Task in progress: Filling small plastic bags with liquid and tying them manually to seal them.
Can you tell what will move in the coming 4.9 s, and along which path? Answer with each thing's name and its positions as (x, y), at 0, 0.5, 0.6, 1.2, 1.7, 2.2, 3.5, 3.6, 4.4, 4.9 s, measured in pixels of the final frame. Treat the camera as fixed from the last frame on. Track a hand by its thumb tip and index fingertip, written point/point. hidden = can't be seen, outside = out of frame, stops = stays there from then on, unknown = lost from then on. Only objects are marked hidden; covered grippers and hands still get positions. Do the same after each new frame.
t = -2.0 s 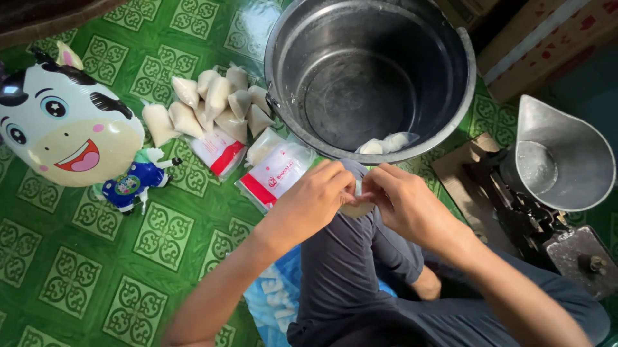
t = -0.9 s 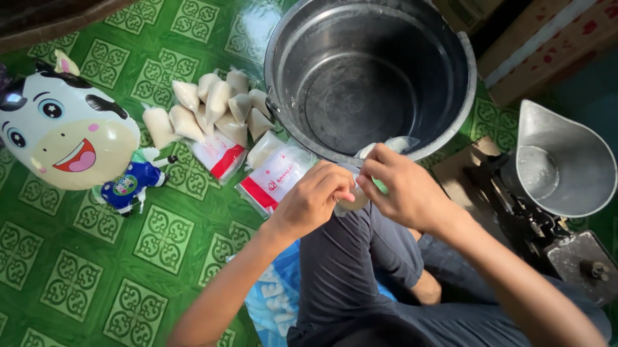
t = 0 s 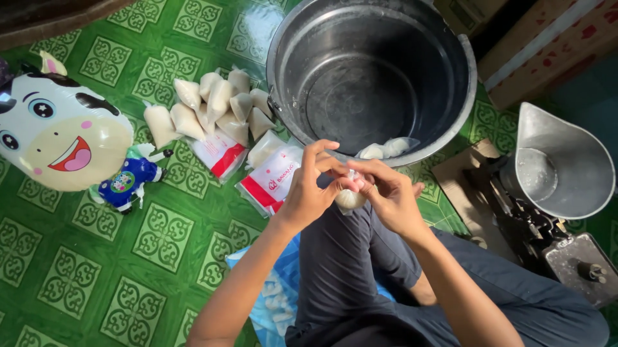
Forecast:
left hand: (359, 182)/(341, 154) (350, 184)/(349, 180) (353, 184)/(353, 179) (368, 195)/(356, 197) (368, 196)/(355, 203) (365, 175)/(353, 182) (364, 180)/(350, 172) (362, 185)/(351, 178) (350, 179)/(338, 160) (351, 181)/(344, 172)
right hand: (350, 182)/(345, 168) (356, 176)/(363, 162) (355, 177)/(362, 164) (363, 175)/(371, 177) (362, 172)/(372, 174) (360, 165)/(364, 168) (356, 175)/(353, 173) (358, 174)/(354, 172) (360, 171)/(358, 179) (359, 177)/(360, 181)

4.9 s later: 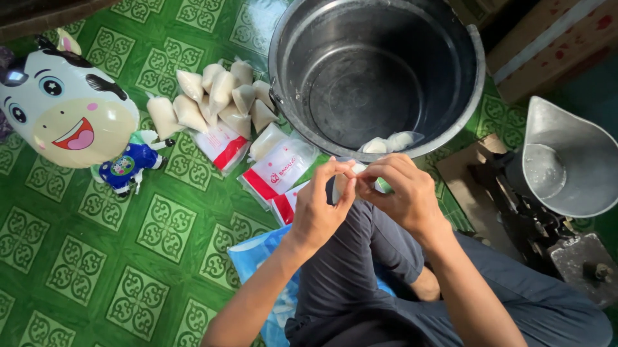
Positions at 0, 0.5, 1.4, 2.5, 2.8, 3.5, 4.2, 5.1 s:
left hand: (354, 176)/(346, 166) (360, 175)/(358, 179) (350, 180)/(339, 188) (352, 180)/(337, 190) (351, 176)/(340, 178) (347, 178)/(342, 182) (341, 171)/(349, 170) (361, 170)/(345, 179)
right hand: (362, 172)/(363, 176) (371, 173)/(367, 177) (362, 179)/(366, 183) (360, 183)/(368, 183) (362, 185)/(368, 183) (355, 192)/(365, 186) (355, 190)/(360, 192) (356, 183)/(364, 188)

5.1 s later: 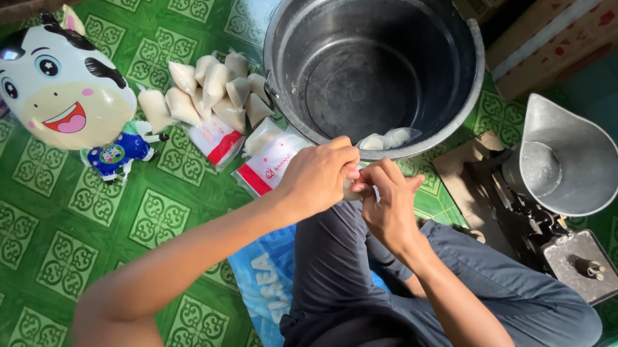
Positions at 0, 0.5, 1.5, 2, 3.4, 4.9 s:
small plastic bag with white filling: (352, 185) (355, 179) (311, 181) (274, 148) (241, 121) (241, 121)
small plastic bag with white filling: (372, 143) (372, 143) (372, 143) (372, 143) (379, 143) (431, 210)
left hand: (357, 167)/(341, 176) (355, 161)/(342, 163) (304, 188)/(309, 180) (262, 153)/(275, 158) (370, 149)/(360, 142) (416, 201)/(407, 196)
right hand: (352, 179)/(360, 184) (329, 199)/(354, 150) (363, 199)/(347, 194) (373, 186)/(360, 191) (338, 203)/(337, 200) (430, 225)/(441, 178)

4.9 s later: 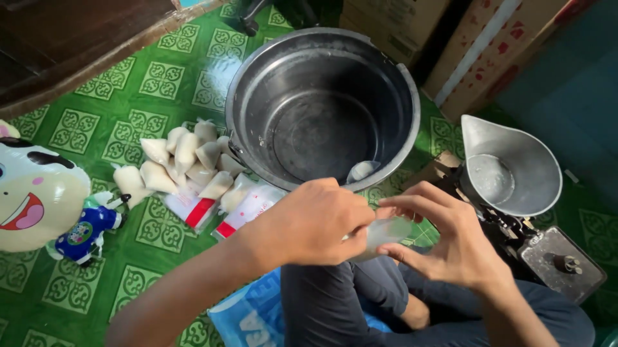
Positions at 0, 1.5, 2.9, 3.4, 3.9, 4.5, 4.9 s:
small plastic bag with white filling: (380, 237) (403, 254) (405, 251) (385, 214) (381, 233) (361, 242) (367, 253)
left hand: (363, 232)/(356, 229) (428, 271)/(417, 250) (425, 270)/(411, 223) (407, 233)/(389, 212) (393, 272)/(381, 192) (379, 265)/(380, 231) (384, 275)/(381, 244)
right hand: (384, 250)/(383, 208) (397, 237)/(417, 217) (454, 224)/(435, 203) (401, 244)/(370, 221) (358, 266)/(347, 246) (409, 239)/(394, 208) (400, 242)/(399, 235)

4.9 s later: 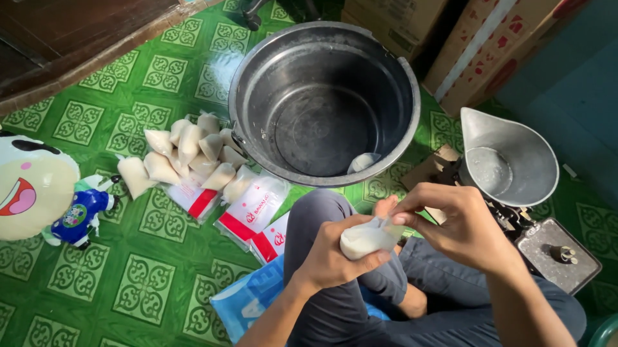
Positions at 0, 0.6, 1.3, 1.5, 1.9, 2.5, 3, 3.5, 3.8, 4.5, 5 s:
small plastic bag with white filling: (368, 237) (364, 250) (383, 275) (384, 278) (338, 240) (314, 210) (306, 211) (321, 214) (329, 205) (334, 206) (327, 220)
left hand: (384, 258)/(381, 229) (390, 266)/(381, 252) (399, 294)/(392, 267) (399, 298)/(391, 270) (361, 268)/(361, 214) (315, 196)/(312, 196) (293, 201)/(295, 195) (319, 210)/(311, 198) (311, 213)/(308, 203) (302, 212)/(322, 203) (305, 204)/(299, 215)
right hand: (400, 226)/(399, 219) (348, 235)/(385, 224) (378, 240)/(396, 221) (386, 238)/(413, 231) (331, 237)/(362, 231) (320, 193)/(334, 188) (332, 195)/(330, 191) (324, 194)/(324, 194) (330, 196)/(330, 191) (326, 215)/(337, 193) (339, 200)/(347, 208)

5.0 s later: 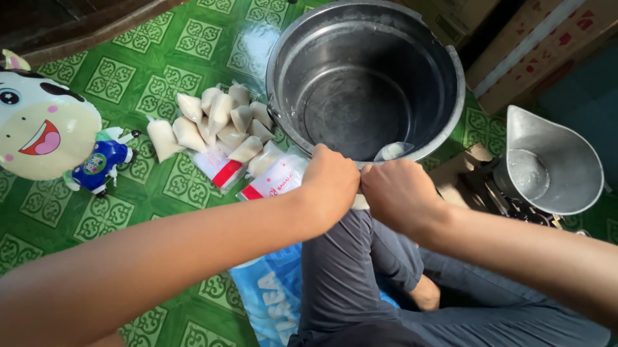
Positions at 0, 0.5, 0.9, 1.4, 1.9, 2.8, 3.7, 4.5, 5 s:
small plastic bag with white filling: (360, 200) (359, 208) (366, 227) (369, 220) (361, 223) (363, 239) (365, 244) (363, 224) (361, 209)
left hand: (340, 181)/(332, 192) (335, 193)/(334, 198) (339, 210)/(341, 219) (341, 216)/(344, 212) (341, 211)/(331, 219) (333, 235)/(329, 231) (358, 234)/(354, 264) (360, 219)/(370, 242) (359, 221)/(357, 238)
right hand: (375, 182)/(383, 190) (360, 193)/(382, 197) (377, 215)/(385, 215) (378, 217)/(392, 212) (369, 218)/(387, 213) (369, 221)/(407, 242) (373, 234)/(391, 251) (369, 213)/(379, 241) (374, 218)/(386, 181)

